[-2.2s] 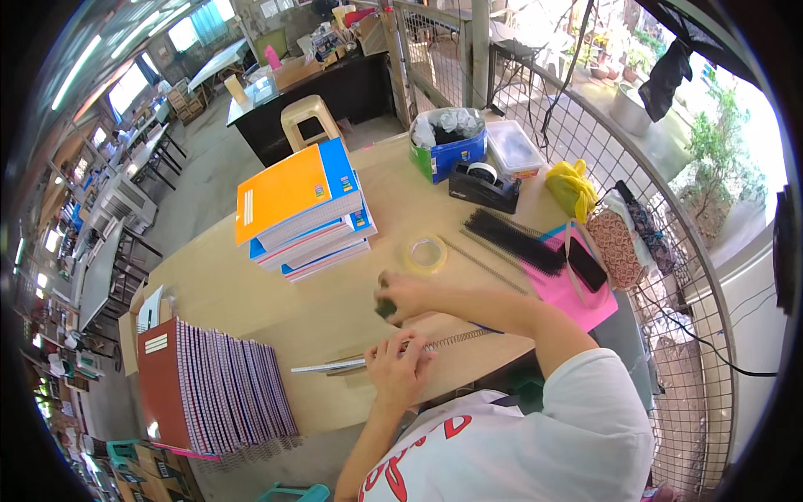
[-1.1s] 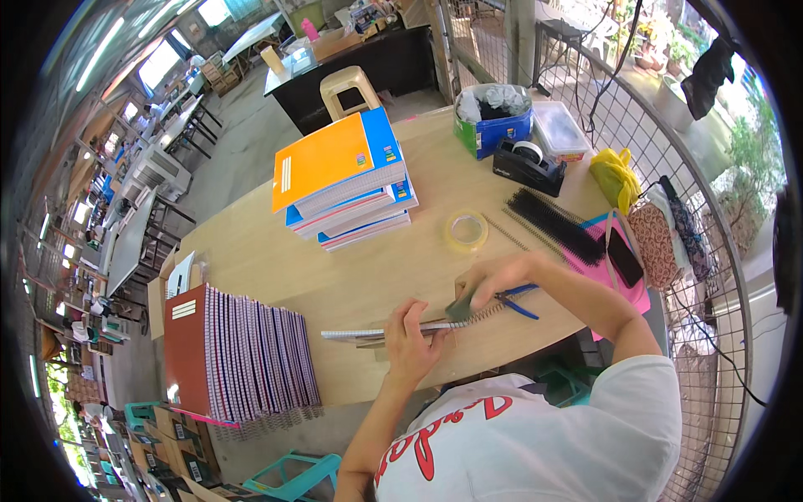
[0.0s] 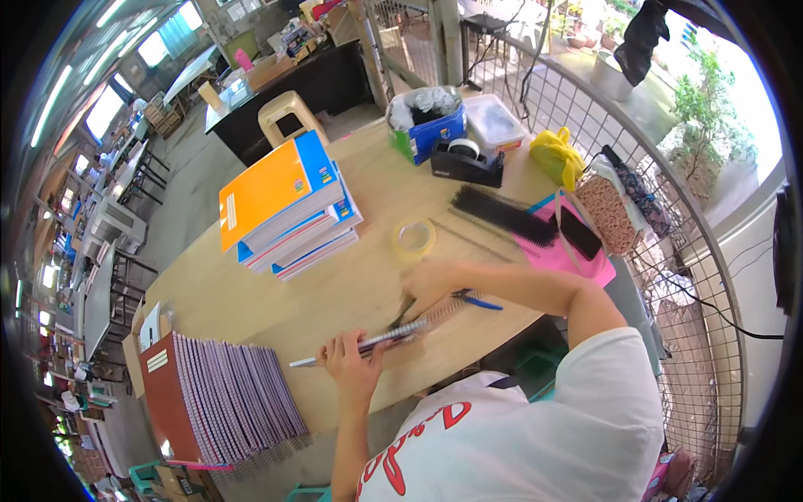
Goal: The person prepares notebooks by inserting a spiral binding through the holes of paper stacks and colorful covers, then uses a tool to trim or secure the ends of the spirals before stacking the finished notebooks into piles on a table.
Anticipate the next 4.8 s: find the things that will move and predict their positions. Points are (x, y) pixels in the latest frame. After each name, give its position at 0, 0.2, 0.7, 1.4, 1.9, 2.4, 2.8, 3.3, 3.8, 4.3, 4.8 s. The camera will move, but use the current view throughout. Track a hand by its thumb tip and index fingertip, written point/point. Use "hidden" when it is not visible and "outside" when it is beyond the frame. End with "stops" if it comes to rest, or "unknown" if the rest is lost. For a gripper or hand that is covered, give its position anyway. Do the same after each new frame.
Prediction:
dark green rubber pad: (403, 310) (400, 307) (375, 314) (349, 320) (342, 341) (359, 326) (358, 338) (339, 343) (325, 348) (310, 343) (369, 292)
black spiral coil: (433, 316) (420, 315) (407, 318) (390, 332) (400, 335) (408, 334) (412, 335) (387, 343) (386, 348) (365, 348) (374, 343)
left hand: (386, 345)/(362, 337) (388, 337)/(352, 320) (387, 337)/(348, 317) (355, 350)/(330, 349) (358, 353)/(336, 351) (353, 355)/(330, 354) (355, 355)/(328, 353) (355, 356)/(328, 356) (350, 354)/(308, 351) (323, 361)/(295, 355) (331, 364)/(314, 359)
right hand: (405, 323)/(406, 311) (403, 321)/(404, 313) (389, 320)/(383, 312) (367, 331)/(367, 323) (361, 331)/(356, 334) (358, 305)/(350, 310) (377, 338)/(377, 334) (357, 327)/(344, 334) (351, 346)/(343, 341) (335, 339)/(329, 335) (393, 308)/(373, 285)

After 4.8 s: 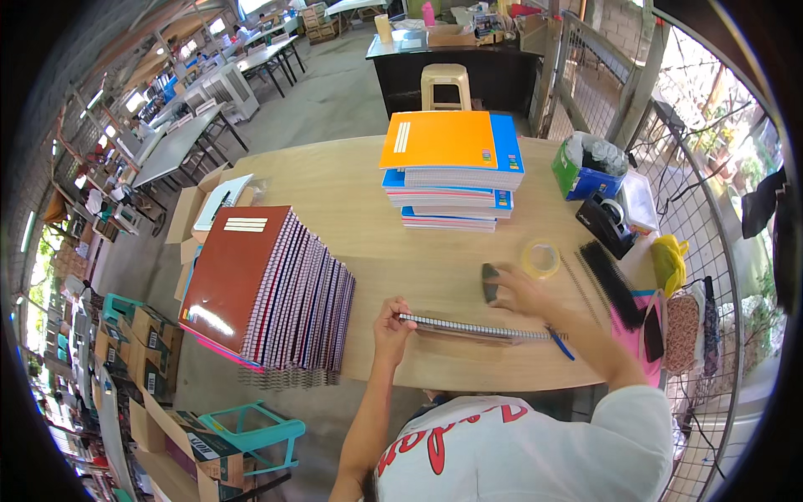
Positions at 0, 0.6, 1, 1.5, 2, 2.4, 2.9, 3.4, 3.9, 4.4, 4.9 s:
purple notebook: (457, 330) (461, 328) (459, 326) (459, 325) (574, 345) stops
orange notebook: (439, 139) (439, 139) (439, 139) (439, 139) (445, 139) (444, 126) (416, 270) (385, 300) (414, 307) (457, 321) (462, 314)
dark green rubber pad: (491, 282) (504, 284) (513, 285) (524, 286) stops
blue-handled pliers: (558, 341) (471, 295) (403, 285) (465, 312) (618, 325) (620, 310) (517, 293) (466, 324) (499, 329) (530, 333) (580, 322)
black spiral coil: (477, 329) (479, 325) (481, 329) (447, 316) (614, 346) (608, 346) (601, 346) stops
left hand: (422, 326)/(407, 312) (417, 315)/(404, 299) (419, 315)/(400, 292) (422, 315)/(392, 289) (387, 146)/(372, 152) (396, 126)/(387, 115) (373, 274)/(364, 256) (353, 295)/(345, 280) (375, 310)/(369, 299) (405, 327)/(401, 312) (501, 318)/(513, 307)
right hand: (494, 307)/(488, 278) (482, 300)/(475, 279) (416, 304)/(416, 303) (468, 328)/(466, 301) (600, 338)/(616, 309) (604, 316)/(620, 302) (481, 296)/(490, 278) (441, 319)/(450, 307) (473, 327)/(483, 314) (495, 338)/(510, 319) (539, 333)/(559, 320)

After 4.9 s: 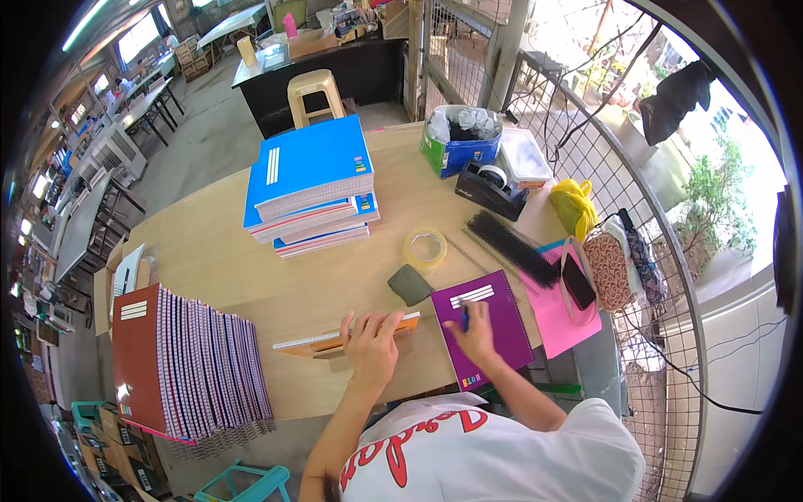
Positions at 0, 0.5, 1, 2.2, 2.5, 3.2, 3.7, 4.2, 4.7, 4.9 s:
orange notebook: (345, 338) (352, 337) (350, 343) (342, 344) (344, 345) (350, 345) (362, 339) stops
dark green rubber pad: (409, 285) (409, 285) (409, 285) (409, 285) (409, 285) (411, 289) (406, 289) (419, 308) (422, 300) (423, 302)
blue-handled pliers: (464, 316) (485, 324) stops
black spiral coil: hidden (495, 242) (472, 293) (446, 309) (449, 312) (446, 329) (436, 319) stops
left hand: (389, 328)/(397, 314) (402, 319)/(401, 316) (402, 320)/(401, 316) (405, 324)/(403, 321) (407, 328)/(406, 324) (431, 342)/(429, 334) (425, 333)/(417, 326) (415, 327)/(397, 308) (415, 334)/(396, 310) (416, 335)/(392, 308)
right hand: (445, 324)/(463, 304) (473, 229)/(477, 221) (439, 299)/(424, 293) (428, 324)/(422, 310) (425, 325)/(422, 313) (421, 300)/(403, 267) (412, 303)/(403, 280) (428, 308)/(420, 304) (429, 304)/(420, 309) (431, 312)/(427, 317)

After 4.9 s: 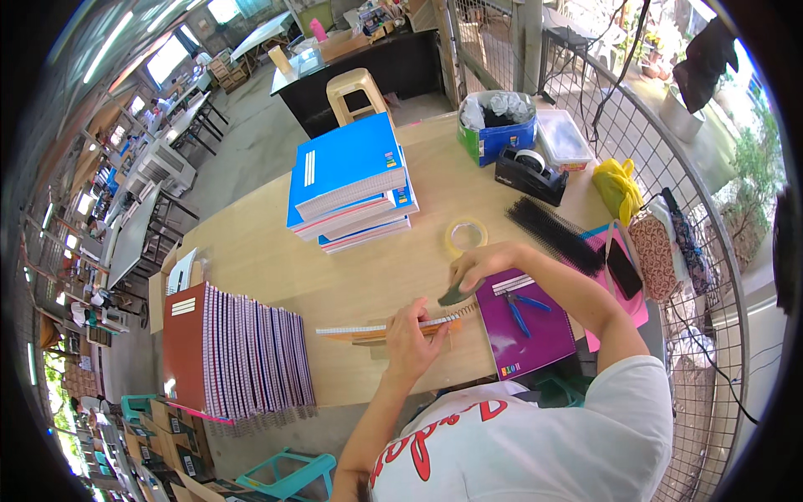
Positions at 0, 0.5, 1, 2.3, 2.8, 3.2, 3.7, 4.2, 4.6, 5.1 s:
dark green rubber pad: (457, 292) (457, 308) (457, 298) (442, 310) (448, 302) (446, 300) (426, 315) (414, 310) (395, 321) (393, 303)
black spiral coil: (467, 310) (465, 318) (464, 313) (456, 323) (450, 322) (452, 321) (450, 325) (424, 331) (422, 333) (416, 325)
left hand: (449, 326)/(423, 298) (450, 326)/(419, 295) (454, 325)/(423, 292) (422, 329)/(405, 324) (424, 329)/(401, 310) (426, 332)/(408, 315) (427, 330)/(393, 308) (385, 332)/(360, 327) (385, 332)/(363, 326) (386, 334)/(352, 315)
right hand: (463, 303)/(463, 307) (471, 311)/(450, 312) (469, 308)/(467, 292) (450, 315)/(442, 309) (451, 306)/(437, 299) (449, 307)/(438, 302) (431, 315)/(425, 308) (417, 319)/(406, 310) (404, 320)/(399, 310) (394, 317)/(390, 305)

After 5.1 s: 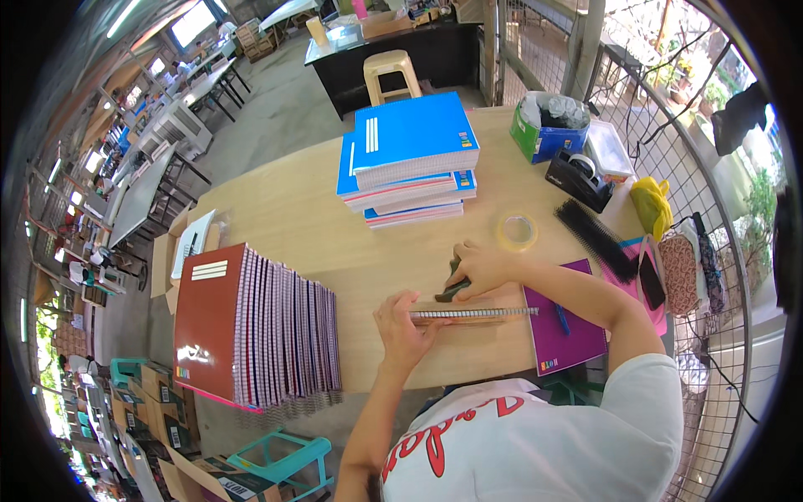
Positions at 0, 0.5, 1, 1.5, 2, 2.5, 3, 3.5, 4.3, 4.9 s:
purple notebook: (565, 323) (565, 323) (565, 323) (565, 323) (565, 323) (565, 323) (565, 323) (561, 312) (133, 319) (209, 321)
orange notebook: (452, 316) (448, 316) (442, 319) (449, 315) (452, 314) (455, 316) (456, 317) (411, 279) (218, 403) (188, 400)
dark green rubber pad: (452, 287) (429, 286) (407, 304) (459, 267) stops
blue-handled pliers: (561, 319) (561, 319) (561, 319) (561, 319) (543, 258) (371, 271) (459, 233) (489, 265) stops
black spiral coil: hidden hidden hidden hidden hidden hidden hidden (602, 300) (281, 316) (248, 329)
black spiral coil: (477, 312) (464, 309) (460, 317) (458, 312) (455, 304) (458, 308) (458, 304) (400, 208) hidden hidden
left hand: (444, 320)/(415, 297) (402, 314)/(388, 309) (405, 313)/(370, 292) (400, 320)/(390, 315) (397, 311)/(387, 301) (403, 307)/(381, 285) (404, 309)/(375, 288) (342, 271)/(344, 242) (158, 333)/(159, 325) (167, 355)/(167, 348)
right hand: (458, 302)/(449, 290) (434, 294)/(425, 292) (419, 306)/(404, 300) (507, 273)/(506, 253) (535, 276)/(538, 246) (395, 295)/(387, 293) (464, 258)/(468, 244) (579, 290)/(601, 269) (185, 169)/(195, 123) (219, 242)/(230, 236)

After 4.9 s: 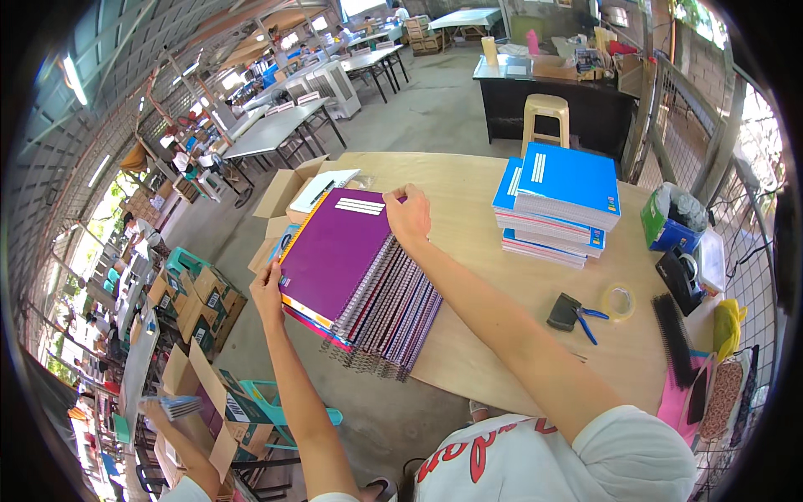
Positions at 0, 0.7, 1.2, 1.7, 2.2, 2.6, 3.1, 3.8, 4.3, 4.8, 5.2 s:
blue notebook: (568, 178) (568, 178) (564, 180) (554, 169) (500, 277) (491, 291) (545, 328) (546, 330) (547, 327) (543, 341) (542, 344)
black spiral coil: (366, 279) (379, 262) stops
black spiral coil: hidden hidden hidden hidden hidden hidden hidden hidden (682, 326) (644, 367) (648, 362)
left hand: (274, 262)/(275, 257) (262, 305)/(243, 287) (531, 165)/(512, 160) (520, 157)/(507, 145) (460, 274)/(449, 256) (457, 290)/(449, 273) (512, 323)/(504, 297) (604, 352)/(607, 336) (611, 348)/(612, 331) (583, 369)/(594, 364) (577, 379)/(591, 375)
right hand: (387, 194)/(395, 193) (440, 262)/(443, 235) (562, 335)/(557, 311) (583, 299)/(598, 281) (547, 305)/(551, 297) (530, 318)/(535, 311) (567, 359)/(576, 335) (657, 326)/(664, 322) (677, 315)/(679, 301) (620, 368)/(618, 357) (609, 379)/(608, 372)

